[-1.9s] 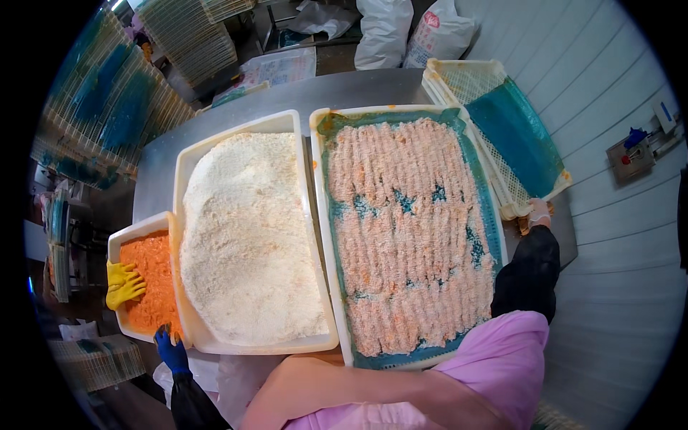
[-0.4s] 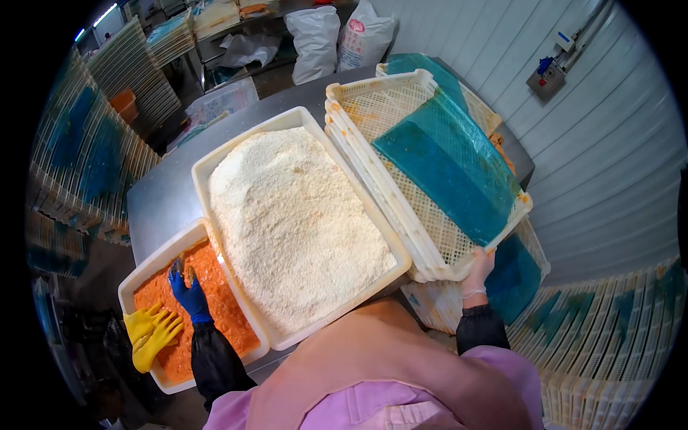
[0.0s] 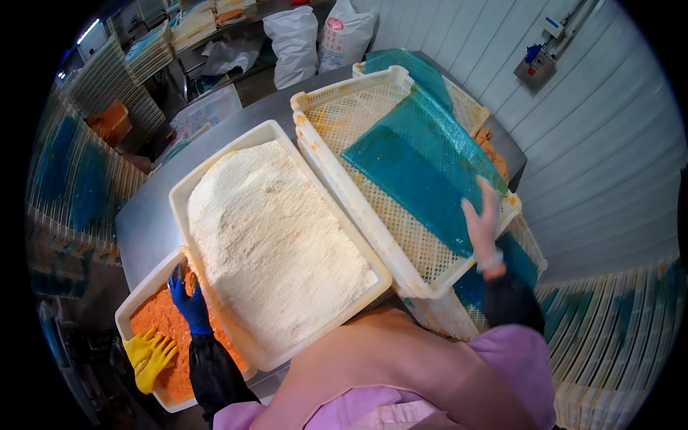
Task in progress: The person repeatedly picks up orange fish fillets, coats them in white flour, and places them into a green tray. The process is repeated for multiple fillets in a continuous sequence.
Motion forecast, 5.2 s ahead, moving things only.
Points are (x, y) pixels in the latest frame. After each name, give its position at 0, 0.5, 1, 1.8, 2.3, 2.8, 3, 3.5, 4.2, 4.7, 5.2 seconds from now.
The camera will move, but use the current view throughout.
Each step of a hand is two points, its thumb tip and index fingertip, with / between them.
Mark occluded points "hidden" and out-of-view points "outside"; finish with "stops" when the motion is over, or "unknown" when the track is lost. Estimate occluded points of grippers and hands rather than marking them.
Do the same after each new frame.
green plastic liner sheet: (425, 172) (420, 187) (473, 130) (448, 138) (413, 162) (415, 169) (403, 178) (408, 176) (417, 177) (417, 177) (400, 154)
left hand: (193, 275)/(183, 261) (327, 185)/(336, 161) (381, 100)/(378, 96) (330, 76)/(337, 74) (307, 120)/(310, 117) (324, 123)/(310, 118) (335, 122)/(325, 112) (347, 139)/(336, 105) (344, 137)/(335, 104) (345, 138)/(336, 105) (296, 81)/(289, 73)
right hand: (460, 204)/(474, 181) (426, 104)/(418, 100) (554, 67)/(552, 59) (478, 261)/(480, 260) (429, 294)/(423, 288) (480, 233)/(490, 225) (445, 180)/(450, 159) (485, 236)/(487, 207) (508, 199)/(514, 195) (514, 194)/(517, 178) (412, 256)/(403, 234)

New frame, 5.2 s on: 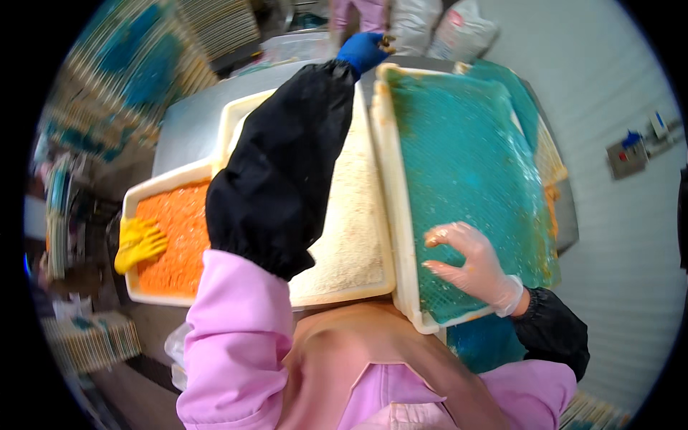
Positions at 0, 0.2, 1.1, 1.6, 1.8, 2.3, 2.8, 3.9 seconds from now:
clump of orange fillets: hidden hidden (195, 217) (217, 222) (193, 212) (213, 252) hidden hidden
left hand: (394, 52)/(390, 41) (286, 21)/(281, 16) (187, 197)/(192, 191) (215, 206)/(221, 201) (202, 228)/(206, 216) (215, 248)/(210, 248) (174, 218)/(178, 213) (213, 243)/(212, 241)
right hand: (426, 277)/(429, 251) (256, 292)/(245, 250) (230, 265)/(224, 252) (275, 233)/(267, 232) (278, 222)/(269, 222) (300, 237)/(289, 236) (294, 266)/(293, 252) (400, 91)/(398, 98)

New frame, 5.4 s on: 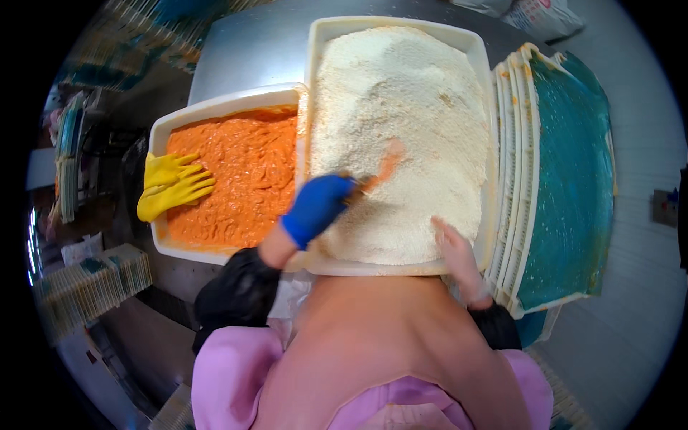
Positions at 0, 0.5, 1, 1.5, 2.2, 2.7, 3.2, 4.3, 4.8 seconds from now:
orange fish fillet: (385, 167) (392, 201) (554, 86) (534, 93) (546, 126) stops
orange fish fillet: hidden hidden hidden hidden (396, 195) (385, 205) stops
orange fish fillet: hidden hidden hidden hidden hidden hidden hidden (338, 161) (389, 166)
left hand: (344, 194)/(347, 187) (278, 176)/(271, 171) (270, 176)/(267, 179) (250, 189)/(243, 178) (370, 194)/(370, 192) (358, 197)/(358, 195) (267, 207)/(263, 201) (326, 177)/(333, 167) (308, 155)/(317, 145)
right hand: (442, 233)/(439, 218) (400, 217)/(404, 210) (549, 101)/(547, 101) (534, 86)/(539, 74) (440, 222)/(445, 208) (397, 215)/(400, 207) (425, 216)/(424, 210) (430, 222)/(427, 216) (415, 179)/(429, 160)

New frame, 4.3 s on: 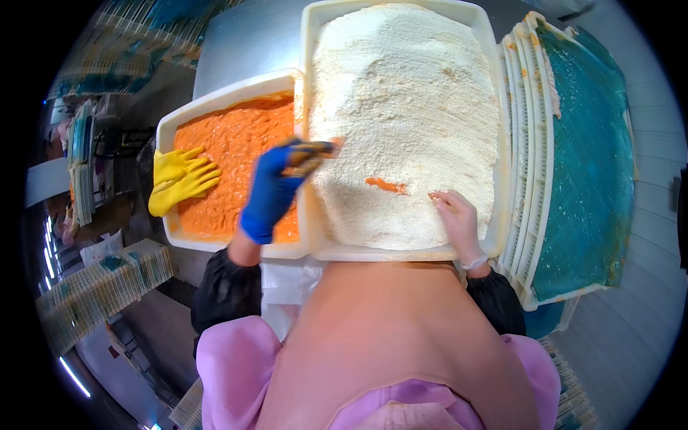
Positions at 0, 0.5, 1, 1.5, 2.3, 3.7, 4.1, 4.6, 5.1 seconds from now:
orange fish fillet: (386, 185) (386, 185) (386, 185) (386, 185) (386, 185) (547, 237) (547, 232) hidden hidden
orange fish fillet: (331, 145) (388, 145) stops
left hand: (320, 163)/(328, 152) (306, 141)/(313, 131) (263, 193)/(259, 190) (260, 180)/(262, 172) (332, 174)/(345, 163) (262, 214)/(262, 204) (269, 210)/(269, 201) (261, 182)/(261, 175) (227, 186)/(219, 177)
right hand: (439, 204)/(436, 197) (422, 159)/(436, 138) (430, 174)/(436, 157) (433, 182)/(435, 167) (378, 193)/(385, 167) (546, 247)/(554, 216) (529, 248)/(547, 212) (486, 262)/(493, 211) (461, 242)/(459, 198)

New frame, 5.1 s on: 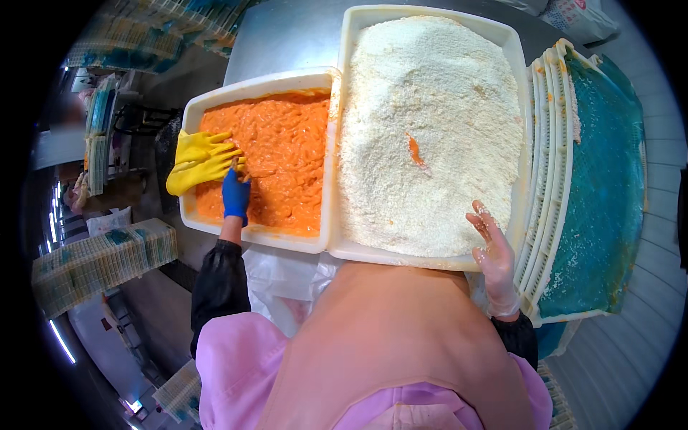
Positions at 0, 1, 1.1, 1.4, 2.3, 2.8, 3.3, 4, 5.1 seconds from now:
orange fish fillet: (415, 150) (415, 150) (415, 150) (415, 150) (415, 150) (415, 150) (415, 150) (415, 150) (497, 206)
orange fish fillet: hidden (240, 160) (244, 159) (407, 105) (413, 93) stops
left hand: (249, 174)/(242, 163) (245, 161)/(246, 158) (246, 157)/(247, 155) (380, 108)/(388, 104) (294, 197)/(293, 191) (243, 177)/(240, 168) (280, 206)/(281, 202) (400, 135)/(405, 131) (266, 191)/(270, 183)
right hand: (478, 252)/(480, 210) (476, 251)/(474, 221) (476, 250)/(473, 221) (467, 246)/(461, 218) (452, 247)/(443, 221) (454, 253)/(445, 229) (453, 256)/(443, 233) (461, 251)/(456, 229) (498, 192)/(488, 189)

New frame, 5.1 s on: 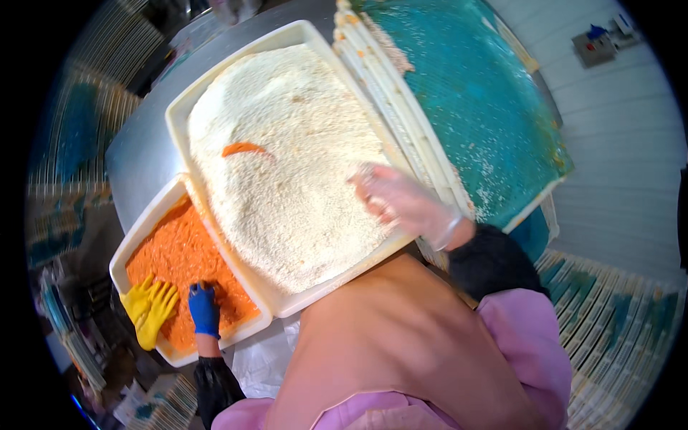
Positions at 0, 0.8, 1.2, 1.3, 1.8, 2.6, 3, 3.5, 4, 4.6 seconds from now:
orange fish fillet: (368, 188) (419, 98) (431, 121) (431, 121) (431, 121) (431, 121) (431, 121) hidden hidden hidden
orange fish fillet: hidden (200, 290) (307, 209) (303, 222) (281, 224) (473, 165) (463, 183) (471, 196) stops
orange fish fillet: hidden hidden hidden hidden hidden hidden hidden (287, 212) (326, 204) (430, 99)
left hand: (209, 299)/(207, 290) (197, 286)/(196, 282) (281, 231)/(282, 224) (278, 230)/(280, 226) (218, 252)/(218, 244) (201, 293)/(197, 282) (178, 290)/(178, 291) (266, 252)/(267, 238) (209, 270)/(205, 268) (206, 279)/(199, 274)
right hand: (357, 178)/(351, 181) (424, 102)/(414, 81) (387, 227)/(371, 200) (371, 238)/(361, 218) (291, 222)/(288, 190) (475, 181)/(474, 163) (473, 195)/(468, 164) (384, 228)/(373, 204) (324, 213)/(329, 203) (441, 119)/(441, 103)

